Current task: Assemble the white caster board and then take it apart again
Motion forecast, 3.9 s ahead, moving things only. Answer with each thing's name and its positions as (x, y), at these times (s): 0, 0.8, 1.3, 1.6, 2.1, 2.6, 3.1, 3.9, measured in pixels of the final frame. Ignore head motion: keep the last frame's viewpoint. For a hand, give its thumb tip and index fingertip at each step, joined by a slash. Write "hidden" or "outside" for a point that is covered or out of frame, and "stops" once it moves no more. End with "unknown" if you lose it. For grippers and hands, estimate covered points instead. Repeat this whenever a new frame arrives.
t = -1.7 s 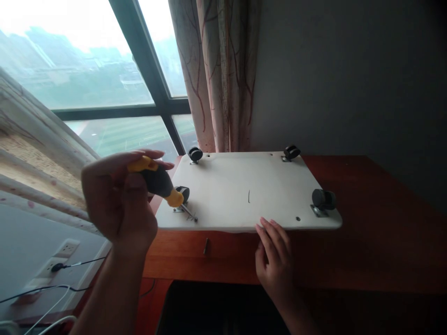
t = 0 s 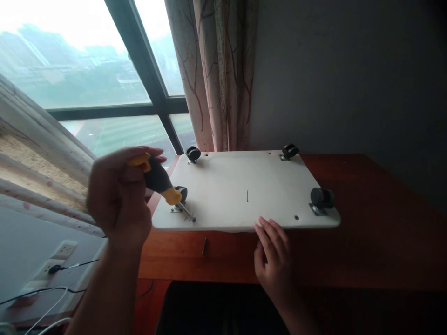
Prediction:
left hand: (148, 171)/(140, 149) (163, 173)/(150, 149) (164, 177)/(151, 151) (185, 184)/(153, 152) (147, 188)/(139, 158) (166, 192)/(151, 160) (169, 177)/(145, 146) (174, 183)/(156, 148)

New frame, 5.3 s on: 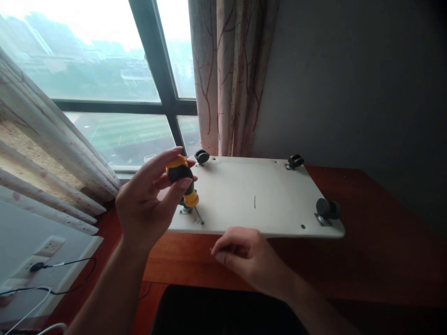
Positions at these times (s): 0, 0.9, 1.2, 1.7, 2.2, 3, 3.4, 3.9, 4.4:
yellow and black screwdriver: (185, 185) (189, 144) (196, 144) (201, 129) (207, 120) (209, 123) stops
dark metal screw: (212, 251) (215, 152) (215, 156) stops
left hand: (192, 181)/(179, 151) (194, 133)/(185, 110) (201, 133)/(194, 112) (206, 121)/(201, 105) (210, 112)/(205, 97) (213, 116)/(210, 100) (212, 117)/(206, 102) (212, 114)/(213, 101) (215, 112)/(212, 103)
right hand: (217, 253)/(211, 255) (213, 151)/(211, 152) (213, 157)/(213, 156) (239, 180)/(234, 177) (276, 243)/(280, 220) (273, 246)/(278, 226) stops

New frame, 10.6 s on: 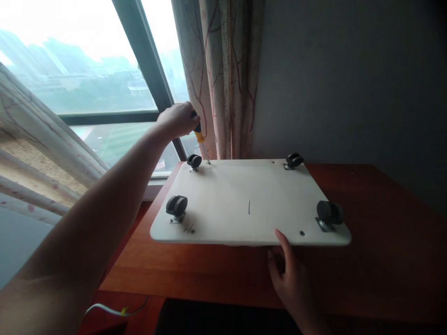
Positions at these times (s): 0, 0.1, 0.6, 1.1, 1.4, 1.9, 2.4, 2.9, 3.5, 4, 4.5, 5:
left hand: (203, 120)/(199, 116) (203, 119)/(194, 118) (204, 121)/(196, 119) (203, 121)/(199, 115) (204, 120)/(205, 110) (204, 117)/(204, 111) (206, 121)/(206, 112) (203, 121)/(204, 111) stops

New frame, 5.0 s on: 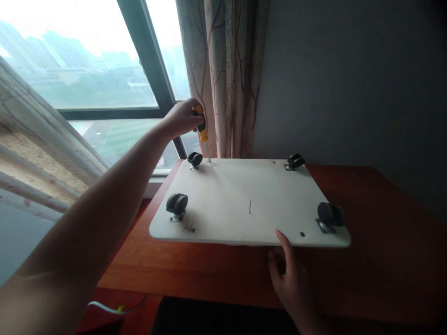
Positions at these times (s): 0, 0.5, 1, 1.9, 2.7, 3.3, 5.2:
yellow and black screwdriver: (202, 129) (203, 130) (203, 130) (200, 130) (324, 282) (348, 241) hidden
left hand: (206, 122)/(205, 112) (210, 118)/(204, 106) (209, 121)/(209, 110) (204, 119)/(199, 112) outside (206, 269)/(217, 254) (159, 253)/(160, 246)
right hand: (272, 256)/(275, 233) (272, 255)/(275, 233) (272, 255)/(275, 233) (271, 256)/(275, 234) (341, 289)/(311, 270) (345, 238)/(347, 242) unknown

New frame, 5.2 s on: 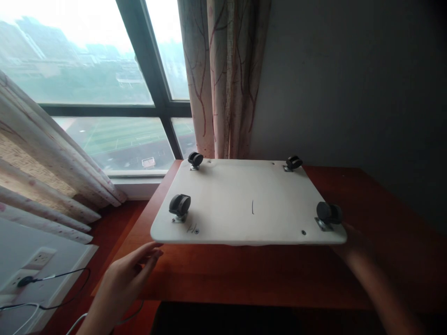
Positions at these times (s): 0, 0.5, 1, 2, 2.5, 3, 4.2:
white caster board: (249, 200) (249, 200) (249, 200) (249, 199) (249, 161) (250, 191) (246, 204)
dark metal screw: (209, 162) (209, 162) (209, 162) (209, 161) (185, 115) hidden hidden
dark metal screw: (197, 231) (197, 231) (197, 231) (195, 231) (198, 210) hidden hidden
left hand: (160, 256)/(160, 249) (161, 255)/(161, 250) (158, 248)/(159, 248) (178, 189)/(181, 193) (156, 173)/(154, 173) (166, 190)/(172, 177) (176, 201)/(183, 192)

